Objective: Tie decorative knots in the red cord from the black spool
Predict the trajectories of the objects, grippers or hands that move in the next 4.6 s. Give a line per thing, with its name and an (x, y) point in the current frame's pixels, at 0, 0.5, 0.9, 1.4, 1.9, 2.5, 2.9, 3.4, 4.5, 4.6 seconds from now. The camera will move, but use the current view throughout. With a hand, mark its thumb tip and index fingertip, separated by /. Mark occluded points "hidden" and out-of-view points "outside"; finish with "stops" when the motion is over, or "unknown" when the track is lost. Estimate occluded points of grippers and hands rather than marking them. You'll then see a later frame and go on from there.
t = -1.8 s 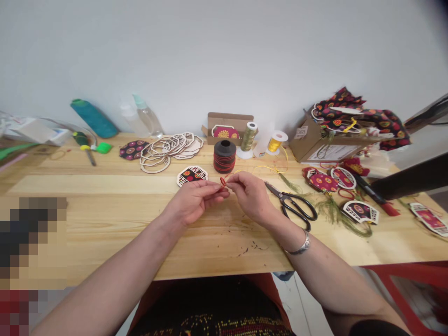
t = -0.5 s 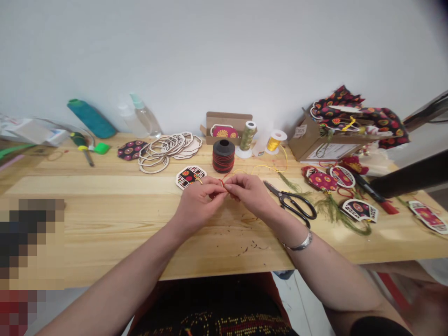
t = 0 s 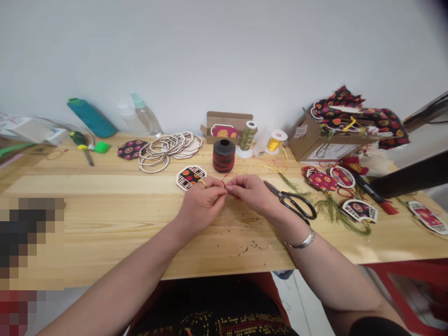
left hand: (224, 193)/(232, 195) (224, 193)/(232, 192) (224, 194)/(232, 194) (223, 194)/(232, 196) (224, 195)/(232, 192) (225, 190)/(226, 186) (226, 188)/(226, 189) (227, 187)/(227, 187) (230, 191)/(230, 192) (231, 192)/(232, 193)
right hand: (226, 187)/(227, 195) (228, 186)/(228, 194) (228, 187)/(228, 193) (227, 188)/(224, 193) (228, 187)/(230, 195) (228, 188)/(225, 192) (226, 186)/(222, 187) (224, 183)/(227, 184) (225, 181)/(232, 189) (226, 180)/(233, 188)

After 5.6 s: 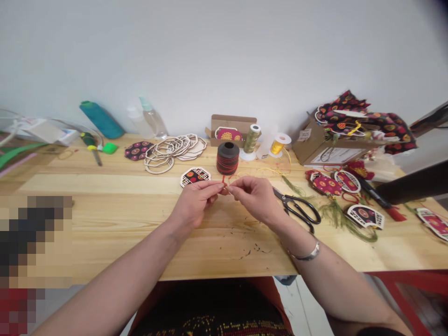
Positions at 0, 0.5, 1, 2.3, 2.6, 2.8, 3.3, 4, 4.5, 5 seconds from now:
left hand: (226, 184)/(227, 186) (226, 186)/(222, 191) (226, 187)/(226, 186) (227, 187)/(228, 187) (228, 190)/(230, 189) (230, 189)/(230, 190) (231, 193)/(231, 194) (233, 191)/(230, 197) (232, 192)/(230, 197) (229, 187)/(229, 189)
right hand: (228, 188)/(227, 193) (227, 198)/(225, 201) (226, 183)/(228, 184) (227, 186)/(226, 179) (224, 190)/(226, 180) (228, 185)/(229, 183) (227, 186)/(225, 187) (234, 175)/(230, 189) (228, 187)/(231, 191) (233, 184)/(233, 189)

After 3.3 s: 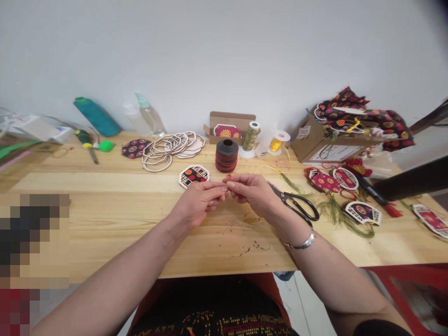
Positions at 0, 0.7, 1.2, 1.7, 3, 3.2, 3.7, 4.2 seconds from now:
left hand: (230, 191)/(230, 191) (231, 189)/(229, 194) (231, 189)/(229, 195) (228, 185)/(228, 186) (228, 196)/(232, 191) (229, 197)/(234, 192) (233, 191)/(233, 180) (229, 190)/(233, 188)
right hand: (226, 183)/(224, 184) (232, 173)/(229, 187) (227, 184)/(230, 189) (232, 181)/(232, 187) (228, 180)/(231, 186) (228, 181)/(231, 186) (232, 181)/(233, 186) (228, 184)/(231, 189)

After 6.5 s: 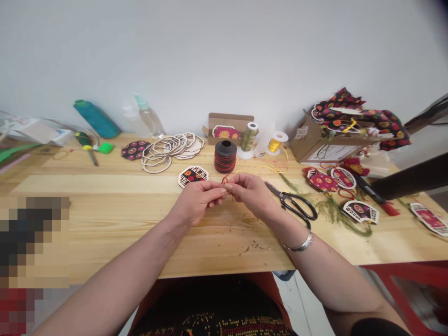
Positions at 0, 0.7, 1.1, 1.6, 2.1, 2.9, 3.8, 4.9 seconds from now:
left hand: (228, 191)/(228, 191) (225, 184)/(224, 186) (222, 180)/(222, 183) (224, 182)/(222, 183) (224, 182)/(223, 184) (226, 186)/(225, 187) stops
right hand: (224, 185)/(228, 189) (230, 182)/(231, 188) (229, 183)/(227, 188) (224, 194)/(224, 195) (232, 177)/(229, 181) (224, 186)/(222, 184) (224, 183)/(228, 188) (230, 181)/(229, 186)

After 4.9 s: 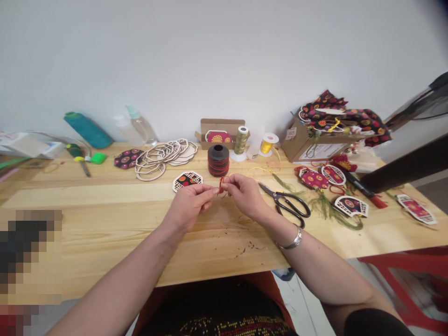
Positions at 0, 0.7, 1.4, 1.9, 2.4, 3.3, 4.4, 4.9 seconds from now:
red knotted cord: (222, 186) (222, 186) (226, 182) (221, 186) (221, 186) (220, 186) (214, 184) (212, 186)
left hand: (222, 189)/(220, 192) (221, 198)/(226, 194) (212, 189)/(216, 183) (225, 195)/(229, 187) (221, 193)/(224, 192) (222, 193)/(223, 193) (216, 188)/(214, 189) (216, 185)/(212, 192)
right hand: (224, 184)/(223, 189) (221, 184)/(225, 188) (226, 180)/(229, 185) (224, 188)/(223, 191) (221, 189)/(222, 193) (219, 187)/(223, 192) (221, 196)/(220, 200) (218, 198)/(220, 204)

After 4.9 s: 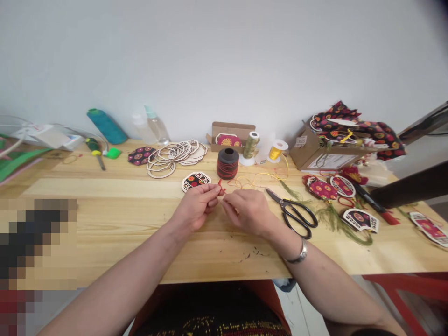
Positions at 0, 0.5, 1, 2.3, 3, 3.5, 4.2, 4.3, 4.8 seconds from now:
left hand: (226, 187)/(221, 194) (227, 188)/(225, 192) (230, 193)/(229, 195) (232, 195)/(232, 197) (230, 192)/(228, 195) (230, 197)/(235, 197) (226, 194)/(229, 196) (224, 192)/(226, 191) (232, 199)/(234, 190)
right hand: (226, 200)/(227, 206) (239, 173)/(231, 186) (221, 199)/(222, 192) (228, 189)/(228, 193) (231, 187)/(230, 191) (231, 187)/(231, 192) (230, 189)/(231, 192) (230, 189)/(230, 191) (230, 192)/(228, 195)

